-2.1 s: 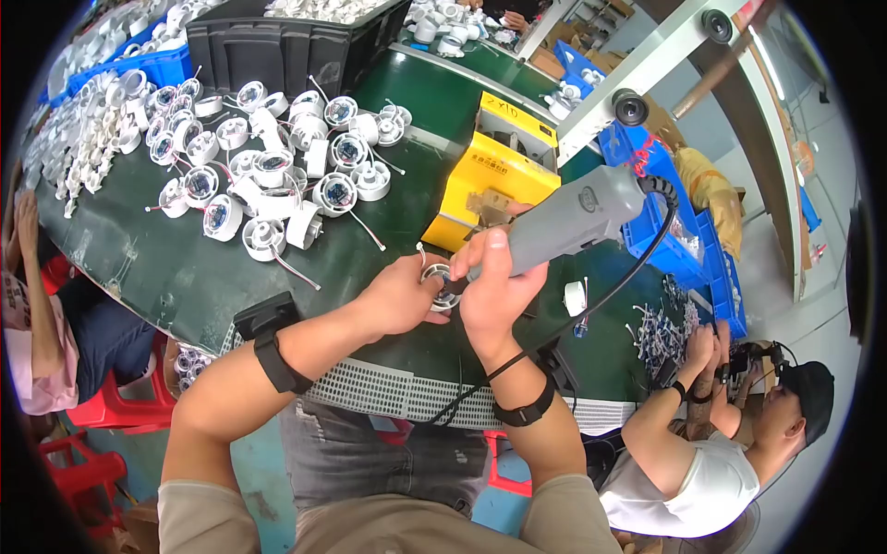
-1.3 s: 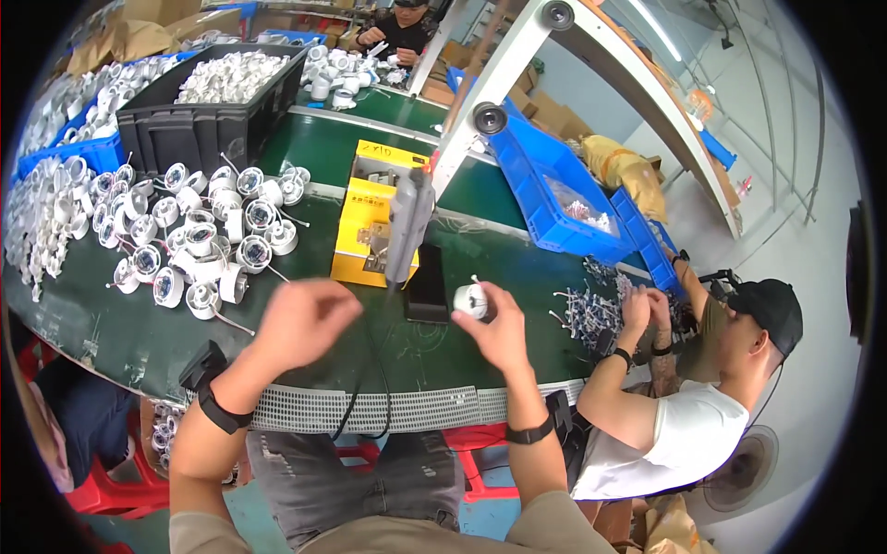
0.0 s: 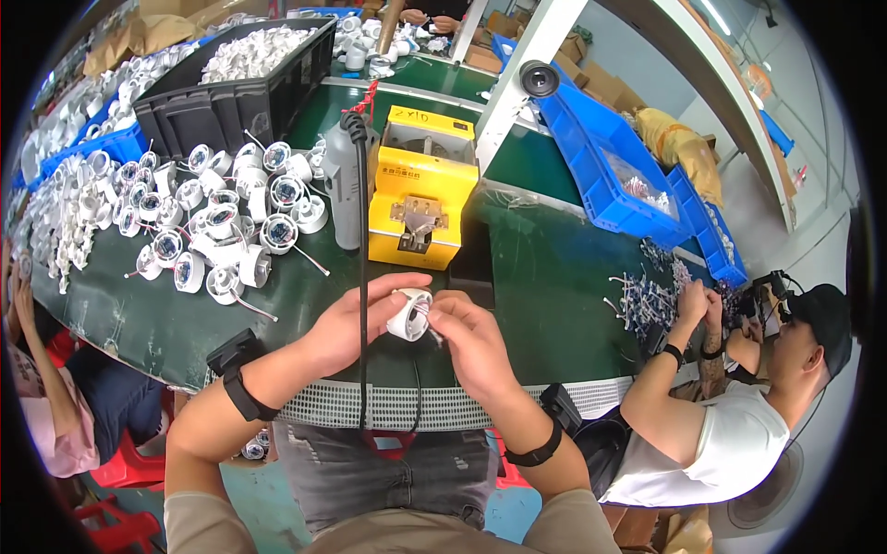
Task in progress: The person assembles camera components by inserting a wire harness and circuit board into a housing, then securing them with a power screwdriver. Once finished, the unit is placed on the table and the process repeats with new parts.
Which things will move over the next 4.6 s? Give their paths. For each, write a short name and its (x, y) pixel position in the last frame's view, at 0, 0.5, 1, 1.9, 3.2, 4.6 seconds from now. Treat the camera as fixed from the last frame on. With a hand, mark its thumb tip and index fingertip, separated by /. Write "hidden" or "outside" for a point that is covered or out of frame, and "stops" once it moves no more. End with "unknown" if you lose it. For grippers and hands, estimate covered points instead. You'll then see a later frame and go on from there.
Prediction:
gray power screwdriver: (348, 183) (348, 183) (348, 183) (523, 165) (500, 151) (346, 193)
white round camera housing with wires: (410, 314) (414, 306) (419, 313) (396, 303) (395, 302) (257, 216)
left hand: (402, 293)/(425, 282) (399, 299)/(422, 274) (410, 319)/(435, 279) (394, 295)/(403, 286) (392, 295)/(401, 287) (273, 218)/(231, 182)
right hand: (434, 315)/(427, 318) (432, 321)/(432, 303) (434, 316)/(447, 295) (467, 164)/(494, 138) (447, 158)/(463, 141) (522, 208)/(512, 189)

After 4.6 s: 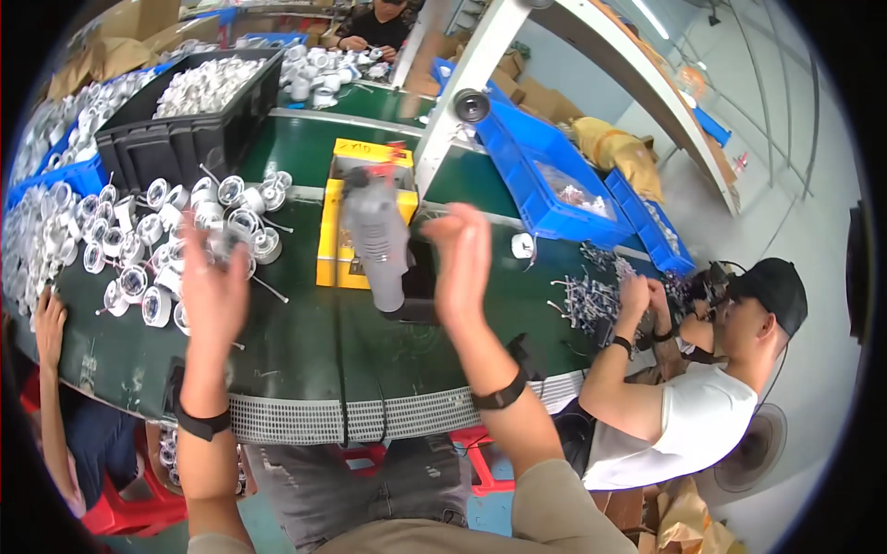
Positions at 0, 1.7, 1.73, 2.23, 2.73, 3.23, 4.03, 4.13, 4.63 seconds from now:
gray power screwdriver: (376, 238) (376, 238) (376, 238) (376, 238) (376, 238) (376, 238) (348, 219) (365, 202) (453, 173)
white round camera housing with wires: (523, 245) (359, 322) (360, 323) (367, 320) (372, 321) (376, 323) (345, 322) stops
left hand: (236, 248)/(195, 214) (330, 299)/(356, 298) (333, 301)/(358, 301) (338, 306)/(355, 296) (345, 318)/(362, 288) (352, 327)/(372, 289) (351, 314)/(355, 301) stops
right hand: (463, 227)/(453, 210) (386, 330)/(387, 335) (383, 332)/(385, 337) (380, 324)/(385, 309) (381, 325)/(375, 307) (376, 330)/(380, 322) (334, 256)/(359, 212) (341, 243)/(363, 207) (422, 177)/(433, 152)

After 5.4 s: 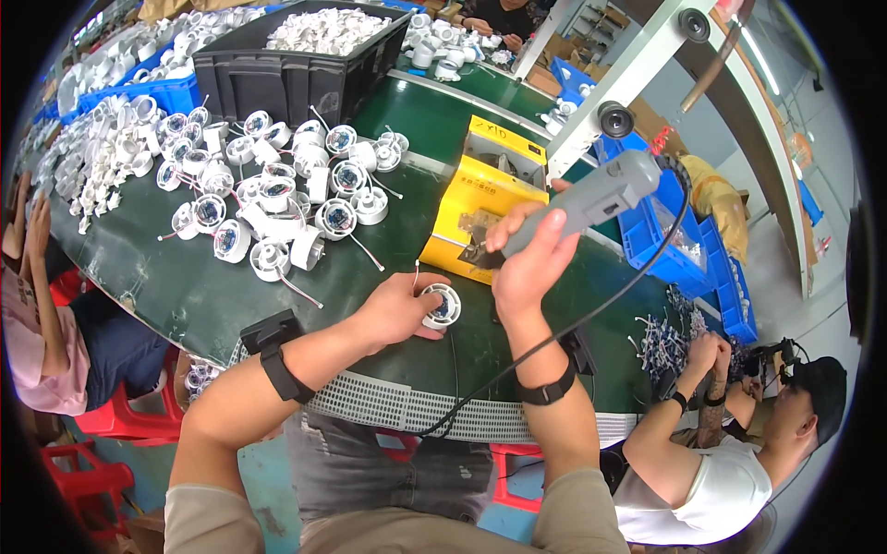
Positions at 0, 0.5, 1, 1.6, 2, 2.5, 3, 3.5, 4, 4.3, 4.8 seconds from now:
gray power screwdriver: (582, 205) (558, 247) (533, 257) (490, 203) stops
white round camera housing with wires: hidden hidden hidden (614, 270) (614, 270) (614, 270) (614, 270) (614, 270) (595, 265) (466, 314) (456, 317)
left hand: (441, 298)/(449, 290) (444, 298)/(453, 291) (444, 296)/(452, 288) (323, 260)/(327, 202) (405, 467)/(415, 462) (397, 454)/(395, 444) (408, 442)/(407, 431) (436, 431)/(438, 416) (344, 391)/(354, 394) (436, 268)/(454, 294) (441, 281)/(458, 296)
right hand: (561, 210)/(552, 182) (537, 260)/(525, 219) (496, 277)/(488, 234) (505, 311)/(547, 279) unknown

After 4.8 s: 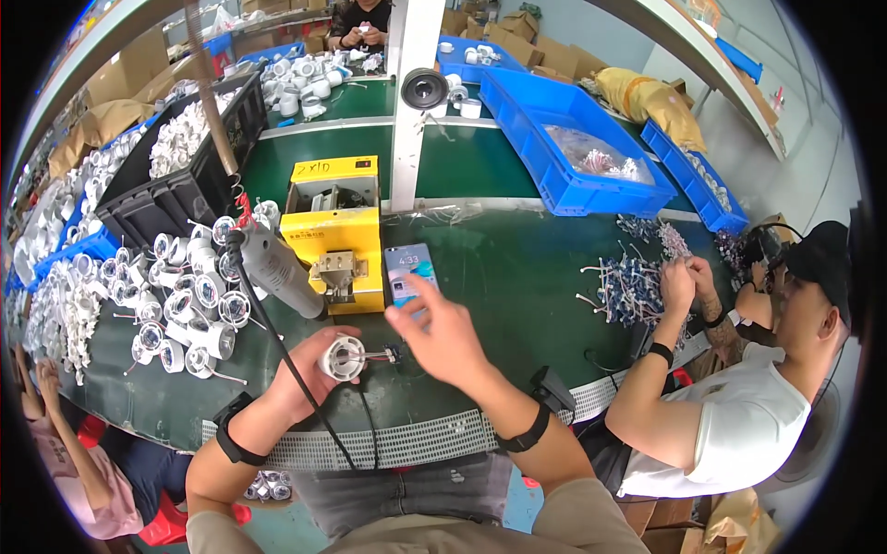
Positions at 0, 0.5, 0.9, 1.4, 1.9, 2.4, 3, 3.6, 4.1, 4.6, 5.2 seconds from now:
gray power screwdriver: (277, 270) (277, 270) (277, 270) (277, 270) (277, 270) (277, 270) (277, 270) (277, 270) (285, 258) (362, 200) (359, 209)
left hand: (328, 328)/(356, 332) (319, 316)/(356, 334) (326, 327)/(358, 329) (334, 329)/(360, 336) (344, 339)/(371, 345) (301, 329)/(352, 320) (327, 344)/(362, 331) (363, 363)/(367, 315) (355, 346)/(371, 334) (346, 334)/(357, 323) (346, 337)/(358, 328)
right hand: (390, 317)/(405, 283) (382, 343)/(379, 322) (384, 352)/(384, 347) (379, 356)/(387, 354) (367, 357)/(374, 349) (379, 356)/(374, 351) (360, 380)/(361, 364) (374, 358)/(373, 332) (302, 306)/(329, 237) (361, 205)/(375, 172) (353, 219)/(362, 194)

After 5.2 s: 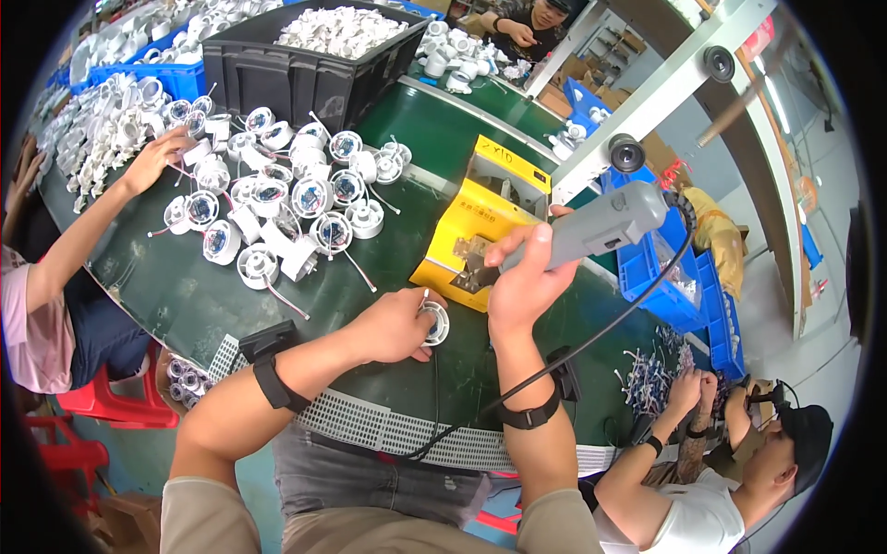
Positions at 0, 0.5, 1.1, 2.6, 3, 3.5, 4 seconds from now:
gray power screwdriver: (589, 231) (562, 274) (551, 278) (482, 229) stops
white round camera housing with wires: hidden hidden hidden (580, 286) (485, 310) (430, 360) (420, 369)
left hand: (432, 316)/(441, 312) (431, 312)/(440, 311) (432, 312)/(442, 311) (337, 223)/(338, 206) (424, 344)/(445, 299) (422, 391)/(446, 338) (407, 393)/(465, 338)
right hand: (546, 226)/(553, 207) (508, 278)/(513, 246) (505, 280)/(511, 248) (567, 285)/(592, 288) (460, 339)/(496, 301) (467, 346)/(470, 311) (437, 352)/(441, 312)

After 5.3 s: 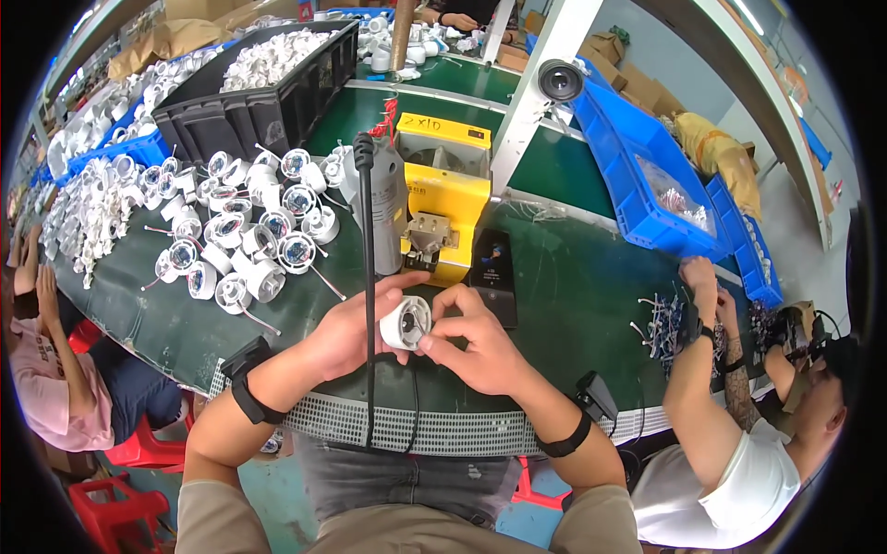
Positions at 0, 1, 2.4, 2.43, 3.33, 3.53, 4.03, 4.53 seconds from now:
gray power screwdriver: (380, 205) (380, 205) (507, 163) (506, 164) (495, 203) (476, 225) (459, 225) (456, 225)
left hand: (395, 284)/(425, 281) (401, 323)/(431, 282) (405, 307)/(418, 299) stops
right hand: (427, 345)/(433, 350) (438, 320)/(432, 311) (471, 187)/(520, 141) (471, 184)/(517, 141) (465, 217)/(485, 180) (438, 249)/(460, 204) (424, 249)/(443, 207) (425, 249)/(444, 207)

